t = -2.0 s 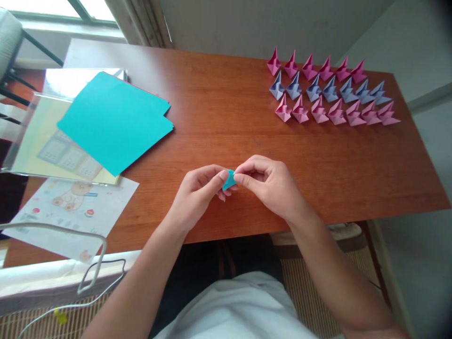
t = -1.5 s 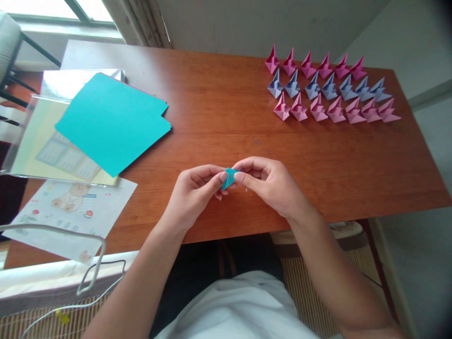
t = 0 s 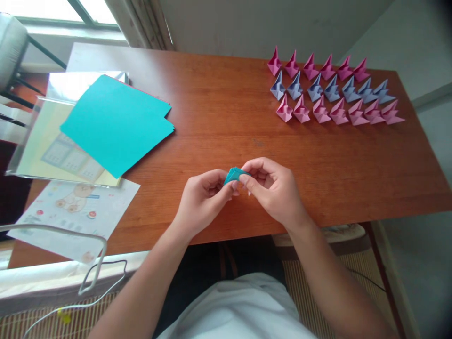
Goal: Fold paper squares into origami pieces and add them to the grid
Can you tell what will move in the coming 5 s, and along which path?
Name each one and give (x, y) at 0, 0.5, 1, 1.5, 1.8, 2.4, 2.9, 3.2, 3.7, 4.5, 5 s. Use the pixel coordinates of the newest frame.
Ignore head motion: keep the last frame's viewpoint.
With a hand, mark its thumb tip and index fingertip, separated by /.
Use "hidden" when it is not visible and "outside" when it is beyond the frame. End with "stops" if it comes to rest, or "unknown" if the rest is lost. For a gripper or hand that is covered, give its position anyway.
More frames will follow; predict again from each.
teal origami boat: (234, 175) (238, 184) (236, 179) (240, 180) (236, 179) (235, 176) (233, 179) (233, 177) (238, 182) (242, 184) (240, 179)
left hand: (246, 186)/(238, 191) (248, 195)/(235, 204) (239, 185)/(233, 192) (239, 184)/(237, 194) (245, 187)/(239, 189) (244, 185)/(238, 183) (245, 191)/(238, 188) (246, 191)/(236, 185) (250, 197)/(235, 187) (249, 187)/(240, 187) (246, 187)/(235, 196)
right hand: (239, 178)/(242, 177) (242, 189)/(241, 190) (237, 187)/(238, 185) (242, 189)/(240, 188) (238, 190)/(239, 181) (244, 178)/(242, 184) (247, 178)/(240, 185) (246, 179)/(241, 187) (242, 185)/(247, 196) (250, 178)/(252, 198) (246, 178)/(248, 195)

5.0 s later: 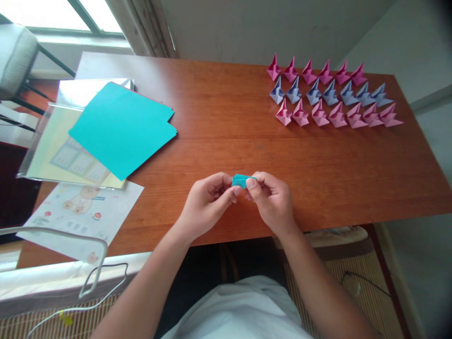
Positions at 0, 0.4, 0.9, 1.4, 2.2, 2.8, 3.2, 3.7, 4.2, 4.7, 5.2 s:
teal origami boat: (241, 181) (236, 185) (243, 180) (243, 182) (239, 184) (243, 181) (241, 185) (243, 186) (244, 183) (250, 180) (253, 179)
left hand: (247, 188)/(237, 197) (250, 195)/(238, 201) (248, 189)/(237, 200) (244, 188)/(235, 202) (238, 190)/(236, 190) (236, 183)/(240, 182) (235, 184)/(241, 187) (236, 185)/(242, 190) (235, 183)/(238, 185) (232, 181)/(235, 183) (231, 181)/(233, 181)
right hand: (246, 180)/(249, 197) (245, 185)/(246, 203) (251, 183)/(250, 201) (249, 182)/(248, 193) (242, 189)/(242, 193) (249, 187)/(243, 184) (247, 187)/(243, 188) (249, 188)/(245, 191) (259, 185)/(257, 188) (272, 182)/(272, 186) (278, 181)/(276, 186)

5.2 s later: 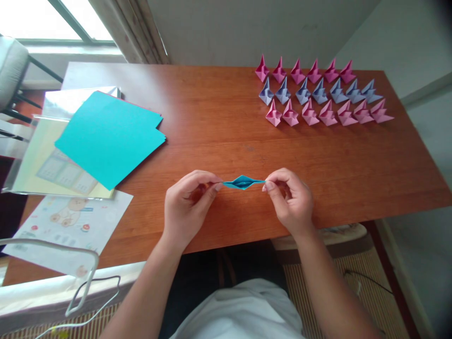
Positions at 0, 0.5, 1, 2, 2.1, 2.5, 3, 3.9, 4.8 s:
teal origami boat: (243, 183) (239, 184) (237, 184) (237, 184) (237, 184) (290, 150) (310, 139) (283, 138) (280, 138)
right hand: (268, 183)/(267, 189) (260, 185)/(258, 189) (259, 185)/(257, 185) (259, 186)/(257, 186) (259, 185)/(257, 187) (311, 160)/(309, 164) (327, 151)/(324, 156) (290, 154)/(289, 161) (287, 153)/(285, 159)

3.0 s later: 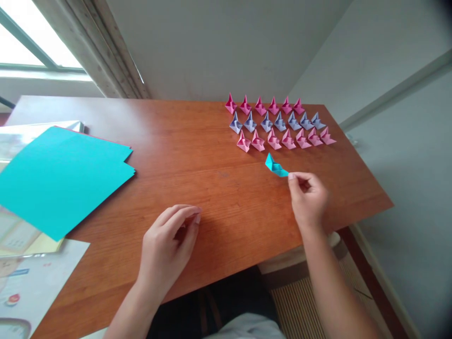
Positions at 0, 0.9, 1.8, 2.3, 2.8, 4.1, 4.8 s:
teal origami boat: (275, 167) (254, 167) (251, 167) stops
left hand: (197, 218)/(201, 217) (195, 221)/(202, 219) (196, 221)/(202, 220) (195, 221)/(202, 219) (196, 221)/(202, 220) (124, 195)/(116, 180) (101, 205)/(96, 193)
right hand: (291, 175)/(291, 179) (262, 180)/(261, 186) (259, 179)/(258, 185) (258, 180)/(258, 185) (259, 180)/(257, 185) (229, 214)/(229, 221) (232, 211)/(232, 217)

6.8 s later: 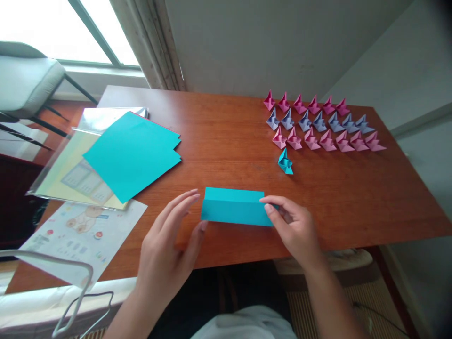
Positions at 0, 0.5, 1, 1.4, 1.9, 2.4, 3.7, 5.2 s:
teal paper square: (237, 206) (236, 203) (237, 199) (237, 200) (241, 202) (240, 201) (246, 198) (238, 205)
left hand: (201, 223)/(200, 198) (257, 251)/(254, 218) (256, 240)/(252, 210) (256, 239)/(252, 210) (233, 220)/(230, 187) (224, 204)/(217, 192) (220, 200)/(213, 199) (223, 201)/(219, 193)
right hand: (266, 207)/(260, 204) (264, 197)/(256, 195) (260, 203)/(256, 185) (257, 203)/(255, 191) (264, 203)/(262, 206) (269, 203)/(270, 202) (268, 193)/(272, 192) (271, 195)/(274, 196)

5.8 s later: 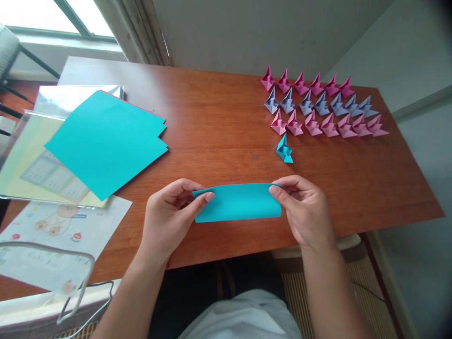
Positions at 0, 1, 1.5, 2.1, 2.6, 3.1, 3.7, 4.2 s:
teal paper square: (238, 202) (232, 199) (226, 193) (225, 192) stops
left hand: (215, 196)/(202, 195) (209, 192)/(202, 197) (198, 185)/(197, 187) (198, 184)/(198, 174) (205, 188)/(219, 188) (212, 205)/(220, 197) (228, 270)/(230, 203) (218, 257)/(228, 200)
right hand: (268, 187)/(272, 187) (260, 185)/(261, 187) (250, 178)/(250, 182) (249, 178)/(250, 176) (239, 182)/(237, 188) (237, 196)/(233, 199) (242, 227)/(210, 202) (274, 226)/(255, 199)

